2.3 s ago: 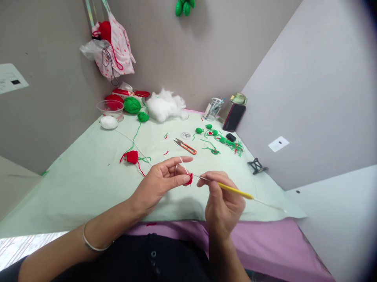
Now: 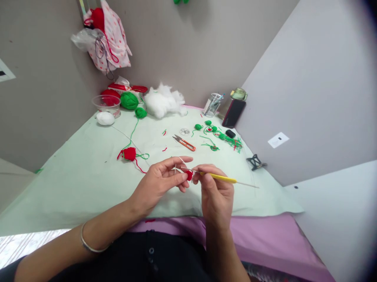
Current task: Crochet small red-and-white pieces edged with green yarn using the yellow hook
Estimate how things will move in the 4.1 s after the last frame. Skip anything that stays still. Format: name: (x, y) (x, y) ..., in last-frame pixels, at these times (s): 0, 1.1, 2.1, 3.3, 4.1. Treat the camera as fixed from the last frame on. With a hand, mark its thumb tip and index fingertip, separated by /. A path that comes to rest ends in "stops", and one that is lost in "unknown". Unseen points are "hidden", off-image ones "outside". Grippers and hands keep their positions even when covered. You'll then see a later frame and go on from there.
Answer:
yellow-handled crochet hook: (223, 179) (218, 171) (238, 199) (220, 179) (214, 175)
small red-and-white crochet piece: (189, 175) (190, 176) (189, 177) (184, 184) (185, 181)
left hand: (191, 174)/(193, 160) (194, 174)/(194, 157) (191, 174)/(194, 162) (191, 168)/(192, 160) (178, 164)/(185, 161)
right hand: (204, 173)/(199, 169) (208, 169)/(203, 168) (211, 185)/(202, 180) (202, 177)/(194, 179) (198, 174)/(189, 176)

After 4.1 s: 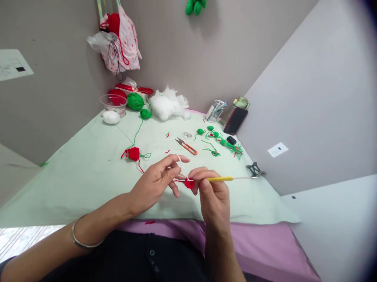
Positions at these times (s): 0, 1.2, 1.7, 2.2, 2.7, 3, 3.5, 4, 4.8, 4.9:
yellow-handled crochet hook: (219, 179) (225, 202) (219, 210) (214, 216) (213, 219) (210, 219) (215, 213) (209, 224) (221, 193) (224, 193)
left hand: (184, 167)/(190, 164) (187, 174)/(187, 165) (192, 172)/(192, 162) (191, 181)/(193, 166) (187, 170)/(191, 169) (184, 172)/(189, 162) (184, 173)/(187, 159) (191, 181)/(189, 159) (194, 184)/(195, 166) (195, 184)/(195, 164)
right hand: (202, 178)/(194, 180) (201, 185)/(194, 181) (201, 187)/(196, 180) (195, 190)/(190, 183) (194, 191)/(190, 182) (192, 192)/(187, 185) (196, 190)/(191, 183) (190, 193)/(188, 185) (203, 182)/(196, 181) (199, 183)/(194, 179)

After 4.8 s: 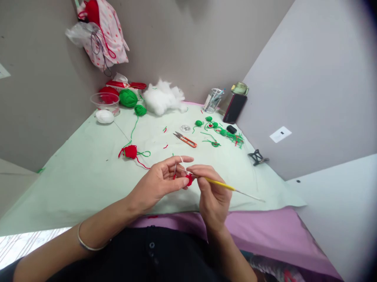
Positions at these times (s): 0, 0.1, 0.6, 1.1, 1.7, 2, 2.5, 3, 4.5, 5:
yellow-handled crochet hook: (221, 184) (224, 184) (219, 178) (224, 174) (237, 190) (216, 214) (221, 182) (226, 176) (224, 176) (237, 189)
small red-and-white crochet piece: (189, 179) (192, 178) (187, 180) (187, 178) (187, 177) (189, 175) (188, 178) (183, 174) (190, 180) (186, 178)
left hand: (192, 177)/(193, 158) (194, 177)/(193, 156) (191, 173)/(194, 162) (193, 181)/(195, 158) (193, 176)/(194, 162) (194, 177)/(192, 158) (191, 173)/(192, 158) (188, 170)/(190, 163) (193, 182)/(197, 162) (188, 175)/(192, 163)
right hand: (202, 175)/(195, 174) (198, 176)/(192, 172) (203, 173)/(198, 170) (206, 170)/(201, 170) (212, 182)/(203, 178) (193, 187)/(188, 178) (203, 175)/(195, 173) (207, 172)/(200, 170) (210, 173)/(203, 173) (211, 181)/(201, 178)

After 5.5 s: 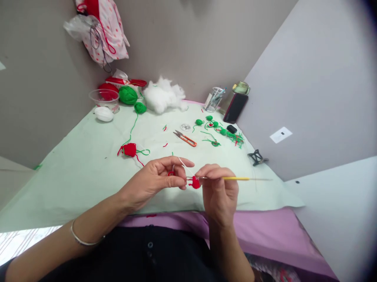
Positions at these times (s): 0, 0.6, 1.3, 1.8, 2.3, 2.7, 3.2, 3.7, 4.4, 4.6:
yellow-handled crochet hook: (232, 179) (220, 218) (218, 208) (232, 184) (207, 206) (224, 179) (234, 195) (214, 219) (234, 197) (228, 184)
small red-and-white crochet piece: (195, 183) (187, 174) (187, 173) (183, 177) (187, 180) (188, 179) (186, 177) (186, 174) (185, 175) (190, 179)
left hand: (191, 179)/(195, 164) (185, 170)/(188, 157) (187, 171)/(188, 160) (187, 173)/(190, 159) (192, 172)/(194, 161) (193, 177)/(197, 161) (191, 175)/(192, 159) (187, 174)/(191, 152) (189, 171)/(189, 155) (193, 177)/(193, 157)
right hand: (216, 178)/(206, 179) (196, 189)/(188, 181) (194, 186)/(190, 177) (211, 178)/(202, 175) (195, 179)/(190, 171) (203, 172)/(197, 169) (207, 184)/(197, 178) (193, 191)/(188, 180) (210, 182)/(202, 177) (208, 177)/(201, 175)

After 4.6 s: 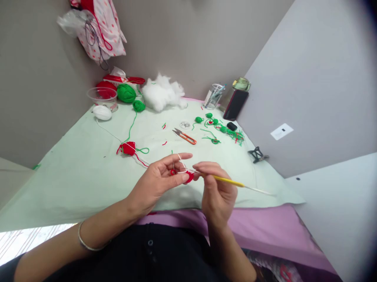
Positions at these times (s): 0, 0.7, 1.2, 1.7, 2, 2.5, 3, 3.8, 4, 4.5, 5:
yellow-handled crochet hook: (227, 181) (223, 176) (223, 169) (237, 176) (239, 184) (221, 215) (215, 220) (232, 183) (227, 187) (199, 211) (226, 181)
left hand: (192, 175)/(193, 155) (192, 172)/(193, 159) (192, 172)/(194, 157) (191, 169)/(193, 156) (192, 171)/(192, 156) (191, 167)/(191, 154) (189, 166)/(188, 155) (192, 171)/(196, 160) (193, 170)/(197, 160) (194, 172)/(196, 158) (195, 174)/(198, 162)
right hand: (208, 174)/(200, 172) (205, 171)/(198, 168) (209, 166)/(202, 166) (216, 173)/(206, 172) (214, 178)/(205, 176) (197, 188)/(188, 181) (193, 187)/(188, 179) (211, 177)/(201, 175) (203, 177)/(194, 173) (192, 181)/(185, 177) (208, 174)/(202, 171)

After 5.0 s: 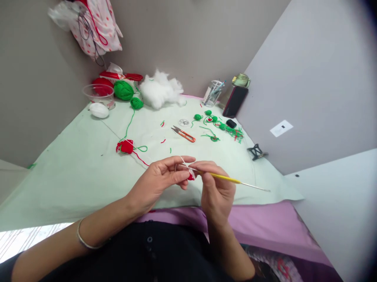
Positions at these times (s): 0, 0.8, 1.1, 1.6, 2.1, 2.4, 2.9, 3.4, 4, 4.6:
yellow-handled crochet hook: (224, 179) (214, 208) (233, 177) (233, 180) (224, 166) (235, 179) (200, 212) (212, 195) (225, 168) (213, 212)
small red-and-white crochet piece: (191, 175) (184, 171) (184, 171) (180, 170) (186, 174) (185, 175) (188, 173) (184, 170) (189, 175) (188, 172)
left hand: (193, 172)/(196, 160) (191, 172)/(190, 152) (189, 168)/(192, 156) (188, 166)/(192, 158) (189, 170)/(193, 160) (189, 170)/(193, 160) (191, 172)/(192, 156) stops
right hand: (206, 172)/(200, 169) (193, 183)/(184, 177) (210, 173)/(200, 170) (205, 172)/(198, 166) (213, 165)/(204, 166) (212, 174)/(202, 172) (190, 183)/(184, 176) (192, 178)/(187, 170) (210, 166)/(202, 166) (194, 184)/(188, 177)

